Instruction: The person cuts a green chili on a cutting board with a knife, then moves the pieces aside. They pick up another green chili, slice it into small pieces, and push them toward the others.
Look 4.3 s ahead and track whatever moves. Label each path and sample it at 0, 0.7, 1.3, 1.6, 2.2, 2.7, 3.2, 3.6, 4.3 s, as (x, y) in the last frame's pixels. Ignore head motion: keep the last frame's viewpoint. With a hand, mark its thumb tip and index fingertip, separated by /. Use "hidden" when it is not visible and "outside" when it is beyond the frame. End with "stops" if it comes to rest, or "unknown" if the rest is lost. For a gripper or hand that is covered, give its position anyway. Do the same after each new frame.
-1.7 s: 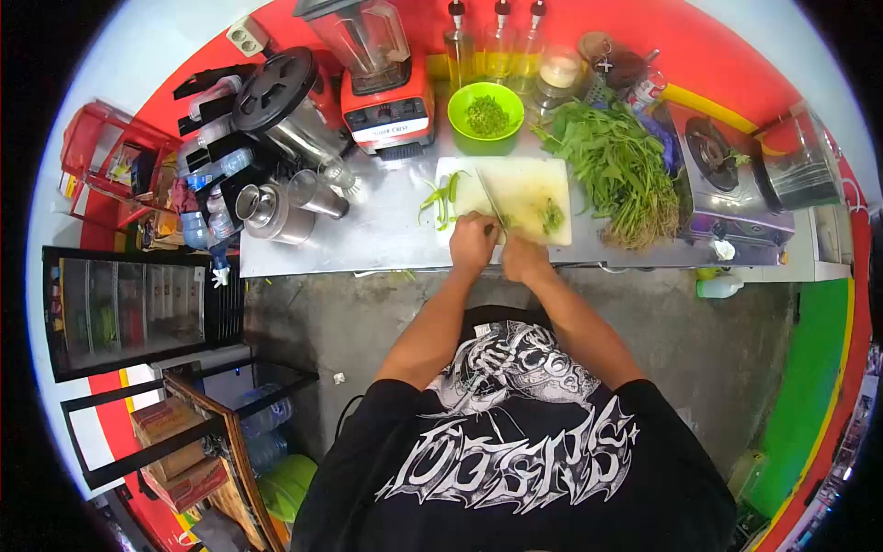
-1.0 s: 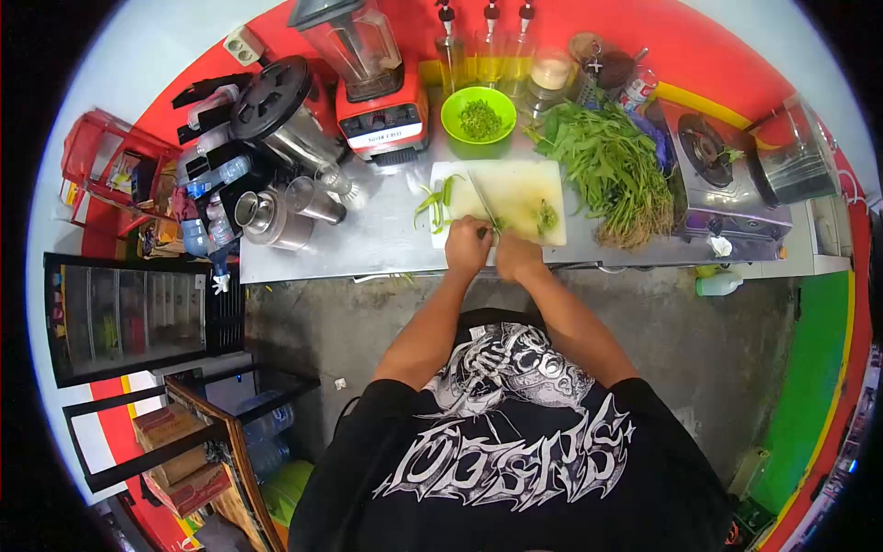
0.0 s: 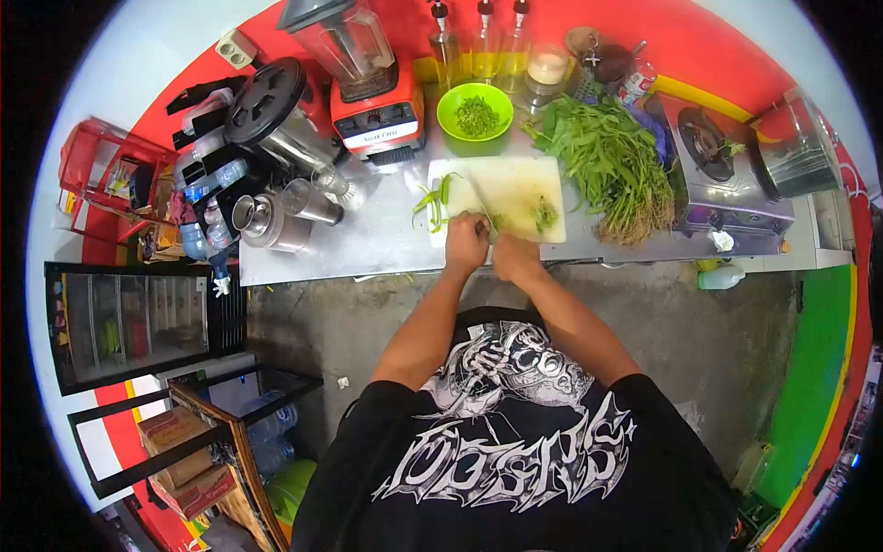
kitchen knife: (483, 206) (483, 205) (527, 201) (534, 202) (505, 202) stops
green chili: (491, 225) (490, 225) (499, 208) (503, 214) stops
left hand: (485, 226)/(486, 222) (483, 225)/(483, 221) (499, 213)/(498, 210) (503, 219)/(504, 215) (496, 215)/(498, 211) stops
right hand: (504, 253)/(508, 239) (499, 251)/(504, 237) (537, 245)/(542, 236) (536, 244)/(544, 234) (519, 241)/(524, 233) (517, 250)/(522, 238) stops

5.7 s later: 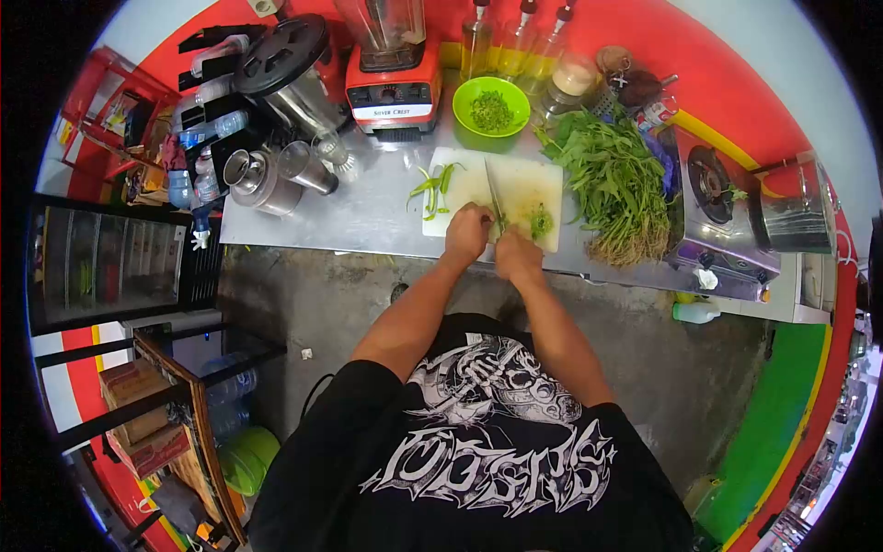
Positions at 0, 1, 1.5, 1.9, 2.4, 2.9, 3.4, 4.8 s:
kitchen knife: (494, 197) (492, 200) (492, 200) (503, 202) (514, 205) (503, 209) (501, 207) (496, 205)

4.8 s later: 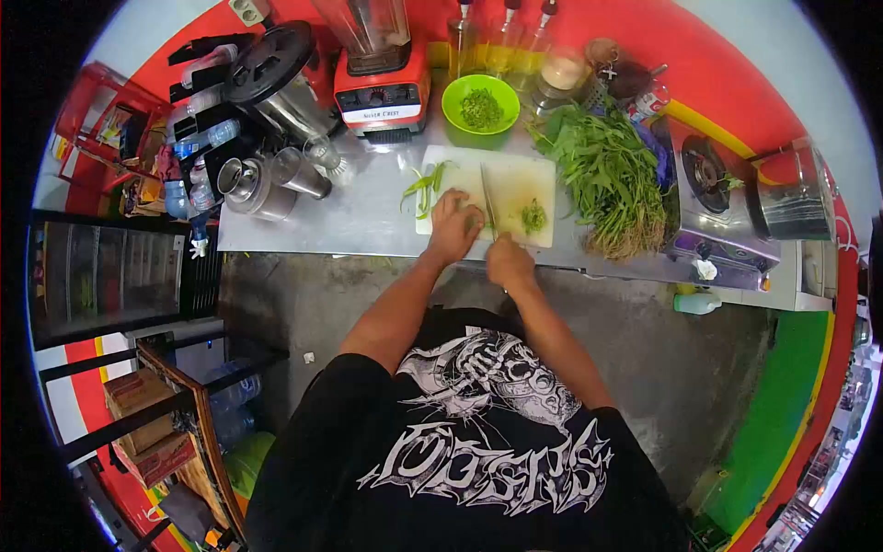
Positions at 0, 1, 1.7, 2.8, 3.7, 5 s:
kitchen knife: (488, 203) (485, 201) (484, 204) (481, 201) (481, 205) (518, 199)
left hand: (479, 224)/(479, 215) (479, 223)/(477, 215) (477, 222)/(476, 215) (476, 219)/(475, 208) (471, 219)/(472, 207) (421, 207)/(422, 192)
right hand: (498, 249)/(502, 243) (495, 247)/(501, 239) (493, 246)/(499, 244) (481, 245)/(493, 244) (473, 247)/(486, 246) (516, 234)/(528, 238)

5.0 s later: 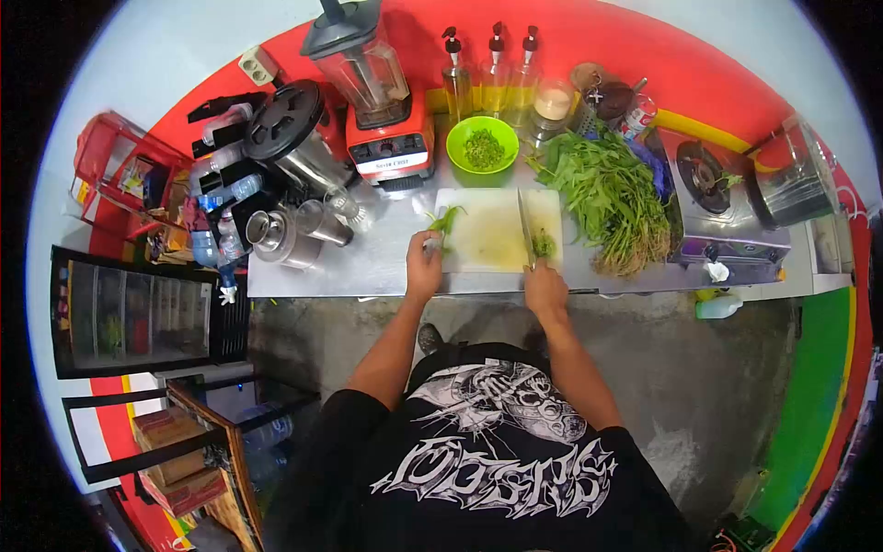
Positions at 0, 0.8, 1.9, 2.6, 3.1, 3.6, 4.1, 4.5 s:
kitchen knife: (526, 230) (519, 236) (506, 235) (516, 240) (522, 243) (554, 258) (540, 234) (506, 234)
green chili: (439, 225) (430, 226) (445, 209) (488, 238) (492, 244) (496, 251) (499, 256) (499, 242)
left hand: (437, 247)/(437, 233) (425, 233)/(420, 220) (438, 202)/(435, 201) (489, 251)/(488, 229) (511, 266)/(541, 250) (507, 252)/(528, 222) (494, 259)/(496, 252) (495, 245)/(499, 243)
right hand: (527, 264)/(539, 266) (531, 265)/(539, 260) (521, 263)/(529, 254) (527, 266)/(533, 262) (543, 275)/(547, 265) (578, 286)/(582, 277) (553, 267)/(556, 268) (518, 264)/(527, 268)

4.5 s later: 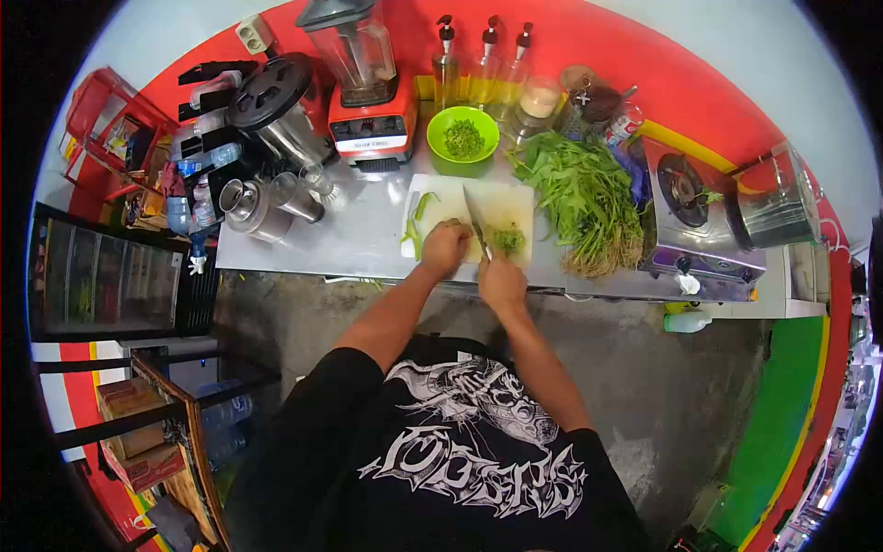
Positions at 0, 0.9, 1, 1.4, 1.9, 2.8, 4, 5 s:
right hand: (485, 254)/(494, 260) (483, 269)/(490, 259) (481, 272)/(489, 262) (479, 272)/(487, 260) stops

